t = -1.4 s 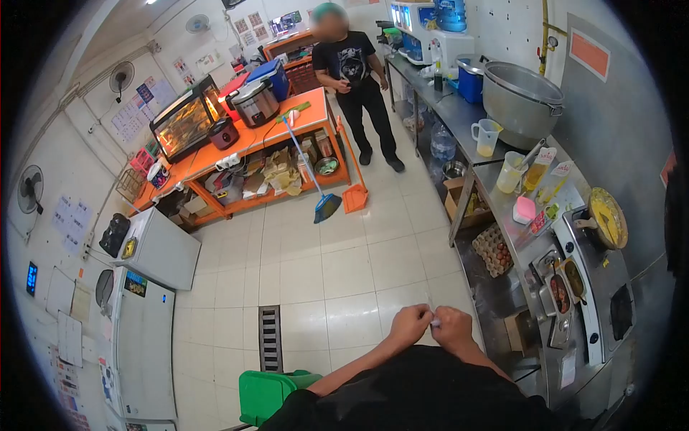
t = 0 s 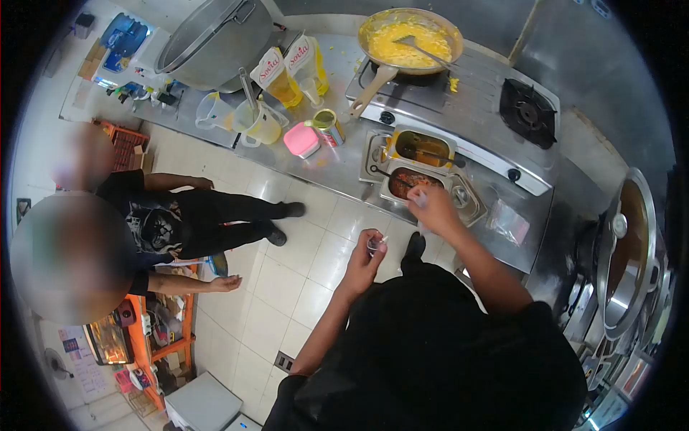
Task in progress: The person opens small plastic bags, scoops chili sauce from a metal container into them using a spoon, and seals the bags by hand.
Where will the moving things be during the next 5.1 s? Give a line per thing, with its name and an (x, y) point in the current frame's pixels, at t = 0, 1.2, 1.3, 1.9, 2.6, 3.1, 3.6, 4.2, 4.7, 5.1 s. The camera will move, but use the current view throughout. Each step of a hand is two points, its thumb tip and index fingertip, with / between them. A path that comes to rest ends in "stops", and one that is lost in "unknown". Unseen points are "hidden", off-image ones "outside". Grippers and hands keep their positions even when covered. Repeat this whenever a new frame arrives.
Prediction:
black long-handled spoon: (392, 178) (416, 184) (412, 188) (410, 183) (428, 181) (458, 170) (445, 189) (449, 177) (439, 169) (439, 169)
small clear plastic bag: (376, 244) (371, 208) (370, 207) (358, 210) (370, 205) (409, 181) (413, 177) (400, 180) (411, 183) (419, 186)
left hand: (386, 244)/(380, 233) (367, 197)/(376, 195) (366, 197)/(377, 195) (359, 204)/(363, 198) (379, 201)/(365, 188) (418, 187)/(401, 158) (423, 182)/(408, 154) (413, 182)/(395, 157) (422, 188)/(401, 160) (405, 187)/(405, 176)
right hand: (410, 203)/(413, 200) (412, 184)/(413, 190) (407, 186)/(408, 193) (415, 191)/(412, 187) (438, 173)/(433, 176) (471, 167)/(467, 167) (448, 195)/(445, 189) (452, 176)/(449, 171) (425, 190)/(426, 180) (438, 181)/(437, 174)

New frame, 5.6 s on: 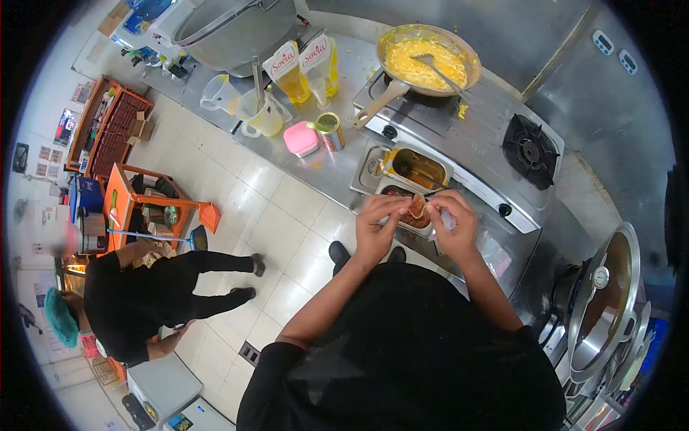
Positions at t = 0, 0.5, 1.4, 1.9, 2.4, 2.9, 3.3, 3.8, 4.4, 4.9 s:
small clear plastic bag: (417, 208) (418, 205) (419, 213) (434, 236) (461, 249) (468, 220) (468, 220) hidden hidden hidden
small clear plastic bag: hidden hidden hidden hidden hidden (489, 251) (410, 272) (245, 305) (217, 316) (194, 300)
left hand: (402, 206)/(405, 197) (402, 200)/(404, 195) (409, 209)/(408, 204) (439, 231)/(437, 229) (460, 243)/(461, 243) (425, 215)/(427, 200) (397, 261)/(395, 241) (235, 304)/(234, 296) (202, 316)/(201, 311) (192, 305)/(193, 301)
right hand: (433, 207)/(435, 200) (438, 203)/(440, 201) (430, 215)/(433, 211) (450, 236)/(453, 232) (472, 249)/(475, 247) (492, 222)/(494, 216) (405, 248)/(395, 219) (237, 302)/(235, 282) (219, 316)/(214, 303) (240, 292)/(240, 295)

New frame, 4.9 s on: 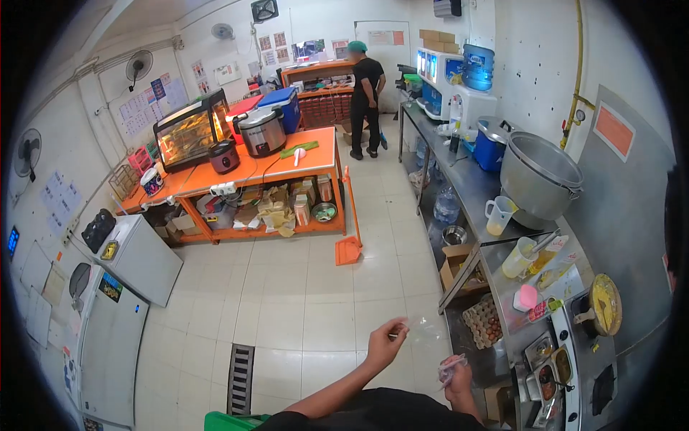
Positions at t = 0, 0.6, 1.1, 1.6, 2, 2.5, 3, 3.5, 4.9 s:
small clear plastic bag: (416, 326) (421, 352) (411, 358) (389, 347) (400, 361) (437, 388) (447, 383) (439, 379) (468, 380)
small clear plastic bag: (447, 373) (423, 380) (417, 387) (438, 394) (423, 389) (415, 386) stops
left hand: (408, 328)/(407, 325) (403, 346)/(405, 344) (408, 350)/(410, 350) (385, 337)/(390, 335) (399, 364)/(399, 362) (432, 395)/(431, 394) (440, 383)/(432, 387) (438, 370)/(436, 364) (472, 388)/(463, 381)
right hand: (452, 357)/(448, 359) (428, 363)/(426, 366) (433, 369)/(430, 377) (446, 362)/(441, 360) (435, 380)/(439, 372) (435, 399)/(436, 394) (440, 392)/(445, 390) (448, 380)/(455, 379) (491, 368)/(489, 371)

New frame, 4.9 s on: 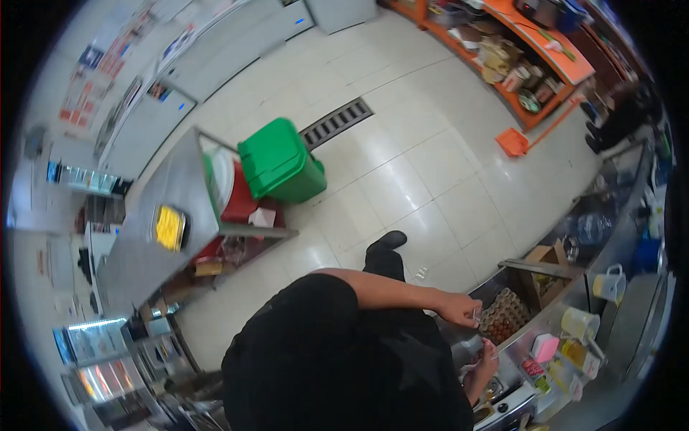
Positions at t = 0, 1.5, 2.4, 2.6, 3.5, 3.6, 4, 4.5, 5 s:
small clear plastic bag: (476, 319) (506, 333) (499, 381) (510, 385) (502, 389) (499, 388) (489, 389) stops
left hand: (469, 328)/(471, 314) (505, 342)/(505, 338) (497, 388)/(497, 383) (508, 391)/(507, 387) (498, 395)/(497, 390) (496, 394)/(495, 390) (487, 397)/(486, 389) stops
right hand: (490, 339)/(484, 338) (445, 408)/(438, 406) outside/(449, 430) (456, 428)/(451, 426) outside (440, 430)/outside (447, 427)/(449, 424) (456, 427)/(458, 422) (459, 421)/(458, 417)

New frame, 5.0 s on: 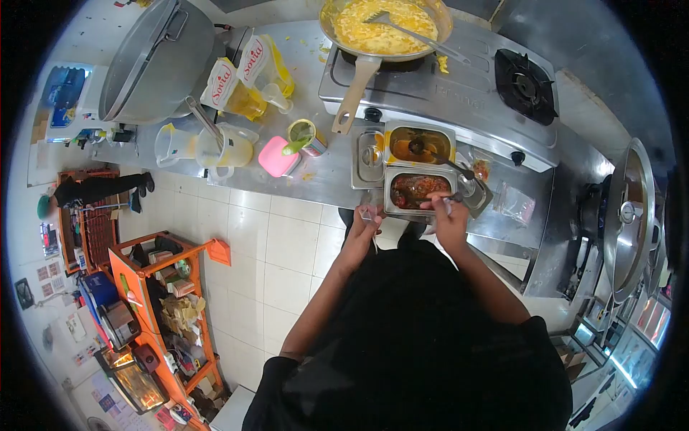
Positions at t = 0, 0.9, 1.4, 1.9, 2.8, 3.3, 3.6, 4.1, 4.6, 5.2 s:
black long-handled spoon: (431, 199) (425, 208) (431, 203) (457, 192) (450, 228) (463, 216) (466, 199) (456, 187) stops
small clear plastic bag: (368, 211) (370, 209) (362, 206) (395, 191) (410, 186) (407, 188) (404, 185) (408, 190) (414, 197) (416, 189)
left hand: (377, 213)/(374, 206) (376, 213)/(372, 202) (371, 210)/(365, 201) (403, 203)/(387, 178) (420, 199)/(413, 162) (426, 198)/(416, 158) (418, 198)/(407, 159) (417, 198)/(412, 157) (413, 210)/(410, 165) (413, 205)/(409, 176)
right hand: (431, 195)/(429, 193) (428, 208)/(425, 205) (457, 193)/(453, 191) (484, 195)/(477, 193) (465, 249)/(462, 244) (488, 239)/(483, 228) (482, 208)/(483, 194) (452, 214)/(462, 214) (408, 221)/(419, 208) (431, 202)/(432, 196)

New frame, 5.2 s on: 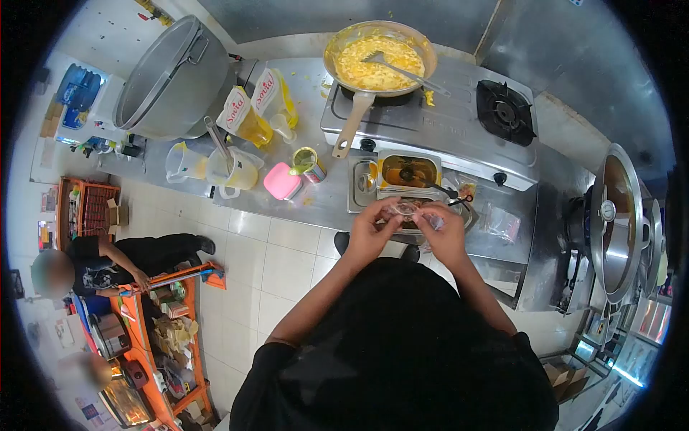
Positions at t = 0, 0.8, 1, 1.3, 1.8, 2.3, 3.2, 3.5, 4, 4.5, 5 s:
small clear plastic bag: (406, 210) (437, 232) (455, 236) (472, 248) (474, 248) (463, 216) stops
small clear plastic bag: hidden hidden hidden hidden hidden (502, 218) (373, 259) (352, 265) (324, 277) (339, 278) (363, 288)
left hand: (402, 219)/(397, 194) (445, 230)/(446, 226) (470, 238)/(471, 233) (492, 247)/(492, 243) (489, 247)/(492, 242) (448, 232)/(446, 217) (360, 282)/(358, 271) (326, 286)/(331, 280) (306, 294)/(309, 290) (323, 304)/(321, 301) (353, 301)/(340, 288)
right hand: (417, 215)/(418, 210) (463, 238)/(465, 233) (482, 245)/(483, 241) (496, 252)/(498, 248) (503, 250)/(503, 248) (507, 198)/(507, 194) (384, 268)/(380, 255) (353, 270)/(353, 254) (316, 306)/(310, 299) (333, 301)/(332, 297) (372, 293)/(379, 291)

